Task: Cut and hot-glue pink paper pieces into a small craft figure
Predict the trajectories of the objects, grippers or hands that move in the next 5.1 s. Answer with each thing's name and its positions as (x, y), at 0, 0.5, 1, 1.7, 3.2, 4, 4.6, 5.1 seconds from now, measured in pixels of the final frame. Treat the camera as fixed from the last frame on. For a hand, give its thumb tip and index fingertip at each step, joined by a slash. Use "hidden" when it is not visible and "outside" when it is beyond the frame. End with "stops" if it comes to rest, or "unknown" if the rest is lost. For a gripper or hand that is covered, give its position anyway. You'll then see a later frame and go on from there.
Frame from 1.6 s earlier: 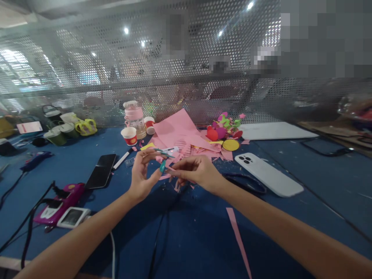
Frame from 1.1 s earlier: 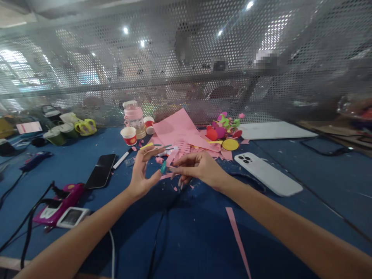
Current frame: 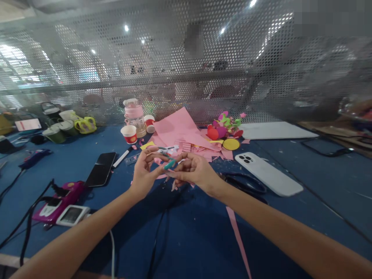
left hand: (169, 164)/(159, 150) (169, 165)/(159, 152) (167, 165)/(158, 153) (169, 166)/(163, 150) (170, 166)/(163, 153) (172, 167)/(164, 156) (173, 168)/(167, 158) (173, 168)/(169, 162)
right hand: (170, 174)/(177, 162) (170, 175)/(178, 161) (168, 178)/(171, 183) (168, 178)/(173, 184) (169, 181)/(169, 182) (168, 183)/(169, 185) (168, 181)/(166, 185) (167, 179)/(167, 183)

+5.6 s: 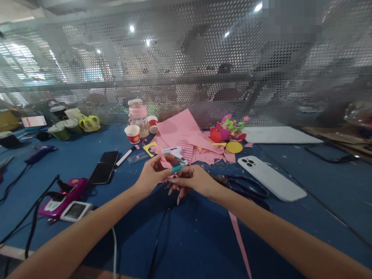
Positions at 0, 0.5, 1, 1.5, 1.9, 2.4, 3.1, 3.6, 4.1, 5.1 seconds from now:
left hand: (178, 170)/(174, 160) (177, 168)/(173, 159) (177, 167)/(177, 160) (176, 163)/(175, 160) (177, 164)/(174, 156) (180, 173)/(177, 149) (183, 176)/(173, 147) (182, 172)/(177, 149) (176, 163)/(173, 156) (172, 159)/(171, 150)
right hand: (169, 181)/(169, 183) (168, 183)/(172, 185) (168, 181)/(174, 185) (168, 181)/(172, 186) (181, 163)/(182, 175) (184, 163)/(176, 161) (180, 172)/(169, 173) (195, 153)/(189, 151) (187, 151)/(189, 173) (169, 176)/(174, 179)

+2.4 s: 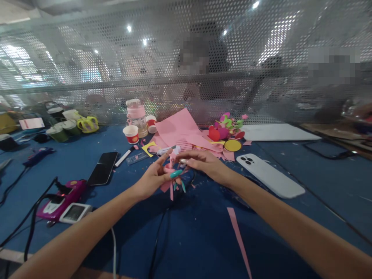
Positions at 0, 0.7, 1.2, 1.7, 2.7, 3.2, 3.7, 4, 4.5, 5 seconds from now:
left hand: (178, 173)/(175, 149) (181, 175)/(172, 147) (180, 171)/(175, 148) (174, 162)/(171, 155) (170, 159)/(170, 150) (167, 159)/(156, 149) (172, 163)/(163, 154) (169, 161)/(160, 152) stops
right hand: (182, 163)/(174, 161) (178, 172)/(168, 173) (193, 152)/(188, 151) (185, 151)/(188, 172) (167, 176)/(173, 179) stops

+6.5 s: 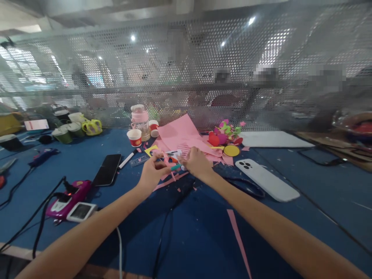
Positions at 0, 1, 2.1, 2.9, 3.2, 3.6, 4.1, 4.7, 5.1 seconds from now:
pink paper strip figure: (169, 166) (173, 170) stops
white hot glue gun: (178, 156) (206, 160) (205, 161) (205, 161) (205, 160) (204, 161) (203, 161) (205, 160) (210, 155)
left hand: (176, 167)/(166, 158) (180, 174)/(170, 163) (182, 175)/(172, 164) (182, 175)/(172, 163) (183, 176)/(172, 164) (183, 175)/(173, 164) (182, 175)/(172, 164) stops
right hand: (179, 158)/(187, 156) (201, 167)/(212, 168) (202, 168)/(211, 170) (203, 168)/(212, 171) (204, 168)/(212, 171) (202, 168)/(212, 171) (202, 168)/(211, 171) (201, 168)/(213, 171) (204, 164)/(216, 165)

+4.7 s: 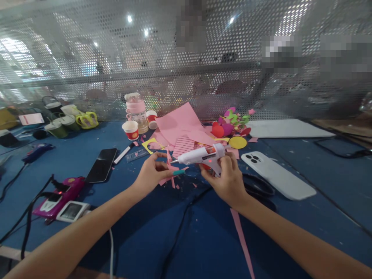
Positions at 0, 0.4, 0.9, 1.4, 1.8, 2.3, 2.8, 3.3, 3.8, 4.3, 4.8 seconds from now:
pink paper strip figure: (171, 167) (169, 166) (167, 164) (163, 166) (169, 165) (169, 164) (168, 164) (169, 164) (169, 165) (169, 162) (175, 156)
white hot glue gun: (205, 155) (211, 149) (197, 155) (201, 158) stops
left hand: (179, 172)/(169, 159) (177, 170)/(167, 158) (174, 165)/(162, 155) (171, 163)/(160, 155) (172, 164)/(165, 156) (172, 163)/(166, 156) (171, 162)/(166, 160) (173, 162)/(167, 158) (172, 163)/(167, 155) (176, 168)/(169, 157) (173, 170)/(173, 157)
right hand: (201, 163)/(214, 167) (204, 159)/(217, 160) (194, 156)/(203, 148) (161, 174)/(164, 177) (167, 174)/(172, 180) (168, 173)/(173, 180) (168, 173)/(175, 180) (167, 174)/(172, 179) (168, 174)/(173, 179) (167, 175)/(170, 177) (178, 165)/(181, 169)

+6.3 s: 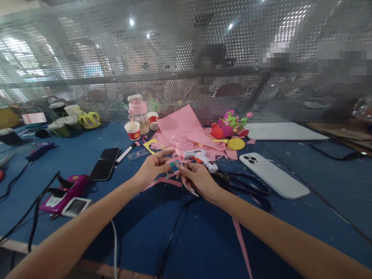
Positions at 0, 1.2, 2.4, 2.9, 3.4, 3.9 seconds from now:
white hot glue gun: (201, 158) (201, 158) (198, 153) (207, 145) (202, 150) (205, 152)
left hand: (175, 165)/(176, 152) (179, 170)/(172, 155) (174, 162)/(166, 150) (179, 170)/(172, 151) (181, 172)/(175, 155) (180, 170)/(169, 157)
right hand: (178, 166)/(181, 176) (172, 169)/(174, 180) (196, 156)/(202, 159) (191, 159)/(194, 155) (182, 165)/(186, 161) (186, 164)/(190, 158)

